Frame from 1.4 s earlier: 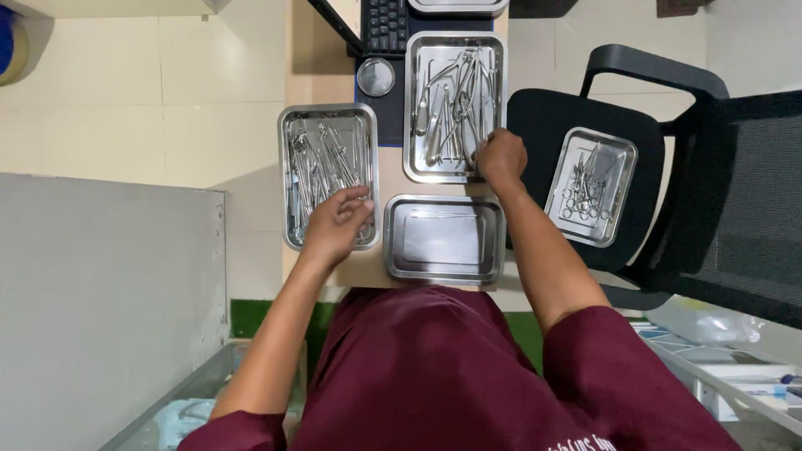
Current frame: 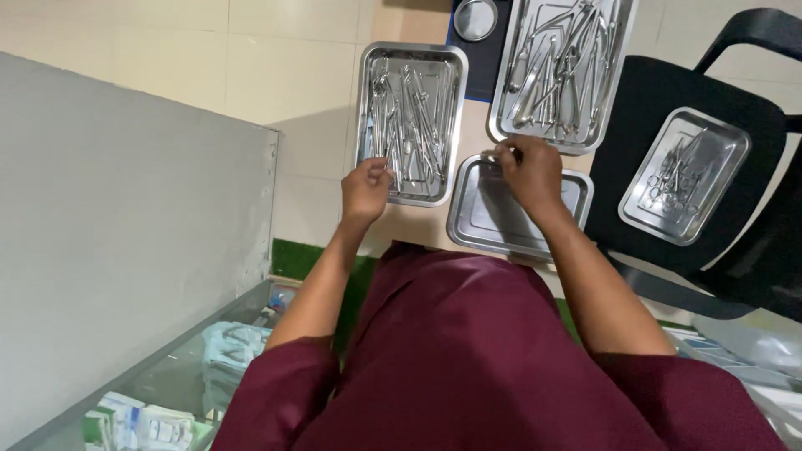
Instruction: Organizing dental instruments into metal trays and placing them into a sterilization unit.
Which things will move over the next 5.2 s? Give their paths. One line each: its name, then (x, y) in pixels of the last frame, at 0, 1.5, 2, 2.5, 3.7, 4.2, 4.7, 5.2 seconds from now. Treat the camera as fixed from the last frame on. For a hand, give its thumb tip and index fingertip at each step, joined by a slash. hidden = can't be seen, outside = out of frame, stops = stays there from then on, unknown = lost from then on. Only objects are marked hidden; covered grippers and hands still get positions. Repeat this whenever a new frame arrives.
dental mouth mirror: hidden hidden hidden hidden (492, 145) (519, 196) stops
left hand: (391, 171)/(385, 161) (427, 142)/(411, 133) (423, 110)/(410, 106) (411, 102)/(409, 107) (466, 126)/(468, 131) (425, 162)/(419, 154) (409, 165)/(403, 158) (408, 161)/(405, 157)
right hand: (503, 147)/(508, 144) (449, 247)/(456, 245) (461, 219)/(464, 203) (488, 170)/(491, 165) (497, 157)/(500, 150) (529, 205)/(521, 199) (525, 201)/(520, 191) (519, 205)/(516, 196)

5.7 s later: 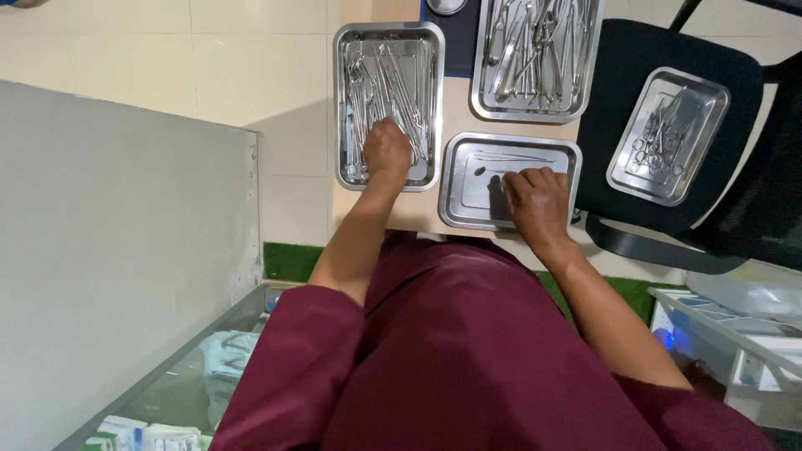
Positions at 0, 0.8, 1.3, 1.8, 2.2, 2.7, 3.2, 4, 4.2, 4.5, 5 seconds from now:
left hand: (390, 127)/(390, 127) (393, 132)/(386, 130) (398, 115)/(387, 106) (415, 90)/(407, 89) (415, 97)/(410, 77) (419, 110)/(414, 82) (415, 113)/(411, 83) (409, 113)/(408, 97) (388, 112)/(381, 94) (390, 90)/(387, 84) (380, 56)/(373, 60)
right hand: (505, 185)/(506, 178) (493, 186)/(495, 181) (508, 199)/(511, 196) (527, 210)/(530, 205) (534, 212)/(536, 208) (532, 213)/(535, 208) (531, 212)/(536, 206) (526, 212)/(530, 207) (524, 214)/(528, 208) (524, 215)/(527, 210) (532, 217)/(537, 213)

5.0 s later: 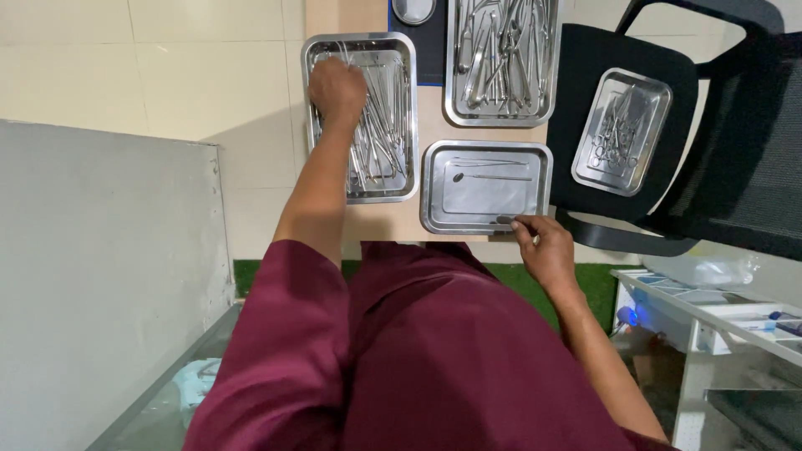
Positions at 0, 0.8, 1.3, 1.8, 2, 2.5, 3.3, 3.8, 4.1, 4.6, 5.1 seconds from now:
bunch of steel dental tweezers: (351, 75) (346, 99) (381, 148) (383, 165) (380, 166) (384, 132) (390, 126) (373, 131) (380, 125) (390, 127) (368, 133)
left hand: (351, 70)/(344, 74) (324, 68)/(323, 69) (359, 121)/(358, 124) (372, 157)/(369, 152) (370, 161)/(359, 142) (366, 157)/(368, 124) (370, 158)/(383, 137) (364, 150)/(373, 123) (380, 148)/(386, 129) (379, 143)/(392, 128) (353, 152)/(367, 129)
right hand: (514, 224)/(517, 220) (505, 224)/(509, 218) (435, 178)/(431, 184) (388, 142)/(394, 158) (388, 140)/(392, 157) (382, 127)/(384, 127) (387, 116)/(393, 110) (362, 136)/(366, 125) (377, 133)/(376, 117) (394, 161)/(384, 163) (386, 175)/(380, 179)

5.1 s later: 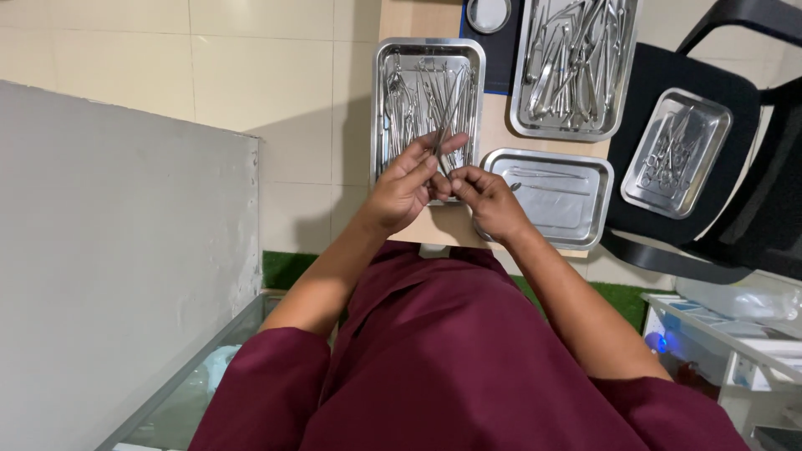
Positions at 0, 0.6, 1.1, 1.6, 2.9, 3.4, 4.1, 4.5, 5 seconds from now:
bunch of steel dental tweezers: (442, 140) (470, 134) (455, 141) hidden hidden hidden hidden hidden hidden
thin steel dental probe: hidden hidden hidden hidden (467, 107) (465, 109) (488, 129) (534, 203) (535, 201)
left hand: (428, 158)/(443, 136) (412, 165)/(418, 141) (426, 152)/(415, 142) (419, 148)/(407, 133) (396, 155)/(389, 146) (392, 153)/(386, 146) (404, 154)/(401, 146) (425, 155)/(422, 148) (425, 167)/(420, 160)
right hand: (453, 183)/(445, 186) (477, 152)/(471, 154) (447, 159)/(451, 158) (457, 145)/(457, 131) (461, 106)/(466, 94) (459, 106)/(467, 110) (486, 138)/(489, 126) (538, 207)/(538, 202) (536, 206)/(532, 204)

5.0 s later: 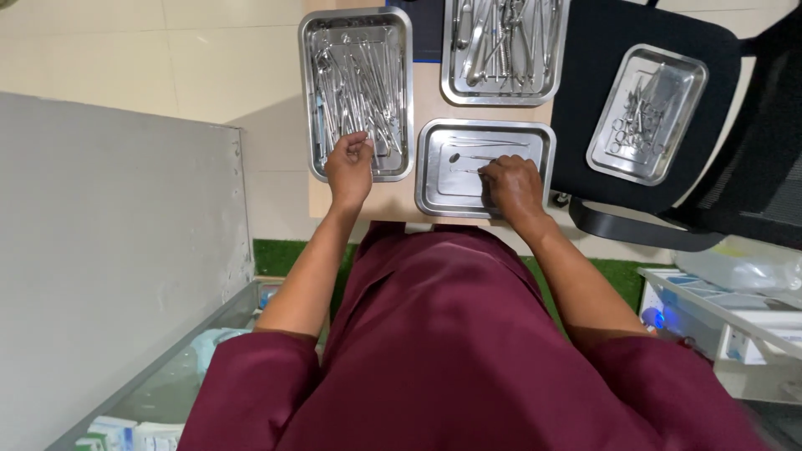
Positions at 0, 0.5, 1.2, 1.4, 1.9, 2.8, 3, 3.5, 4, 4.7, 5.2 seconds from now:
double-ended hooked dental explorer: hidden hidden hidden hidden hidden hidden hidden hidden hidden (410, 102) (461, 148)
left hand: (368, 142)/(364, 136) (387, 154)/(385, 146) (349, 137)/(348, 132) (343, 141)/(341, 136) (358, 146)/(352, 135) (376, 110)/(390, 94) (388, 102)/(388, 99) (386, 67)/(381, 72) (388, 60)/(389, 68) (405, 82)/(406, 95) (455, 145)/(455, 147)
right hand: (486, 175)/(483, 173) (484, 179)/(482, 175) (517, 178)/(521, 174) (513, 179)/(516, 176) (506, 175)/(509, 171) (518, 177)/(521, 173) (519, 182)/(523, 178) (522, 179)/(524, 174) (506, 177)/(510, 172) (497, 172)/(499, 168) (466, 158)/(465, 146)

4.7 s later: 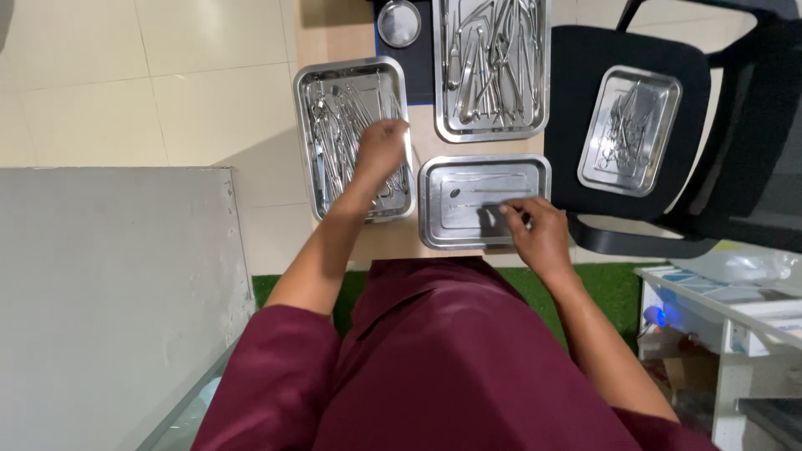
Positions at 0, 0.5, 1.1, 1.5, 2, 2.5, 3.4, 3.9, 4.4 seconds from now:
shallow steel tray: (485, 202) (485, 202) (485, 202) (485, 202) (485, 202) (492, 187) (554, 167) (588, 172) (583, 224)
dental mouth mirror: (490, 192) (490, 192) (490, 192) (490, 192) (490, 192) (494, 177) (557, 153) (597, 157) (597, 215)
thin steel dental probe: (490, 205) (490, 205) (490, 205) (490, 205) (490, 205) (497, 192) (566, 175) (603, 180) (588, 230)
double-ended hooked dental explorer: (409, 144) (465, 187) (490, 208) (492, 206) (497, 206) (497, 203) (563, 191) (598, 196) (581, 248)
left hand: (402, 126)/(404, 137) (457, 183)/(457, 183) (418, 202)/(415, 195) (424, 199)/(419, 191) (434, 200)/(420, 191) (434, 198)/(419, 192) (460, 184)/(449, 180) (484, 176)/(484, 146) (494, 179)/(504, 163)
right hand: (504, 209)/(505, 205) (472, 200)/(471, 188) (502, 209)/(496, 206) (503, 209)/(498, 206) (547, 191)/(559, 182) (544, 191)/(559, 187) (625, 172)/(641, 161) (674, 186)/(687, 177) (661, 280)/(669, 269)

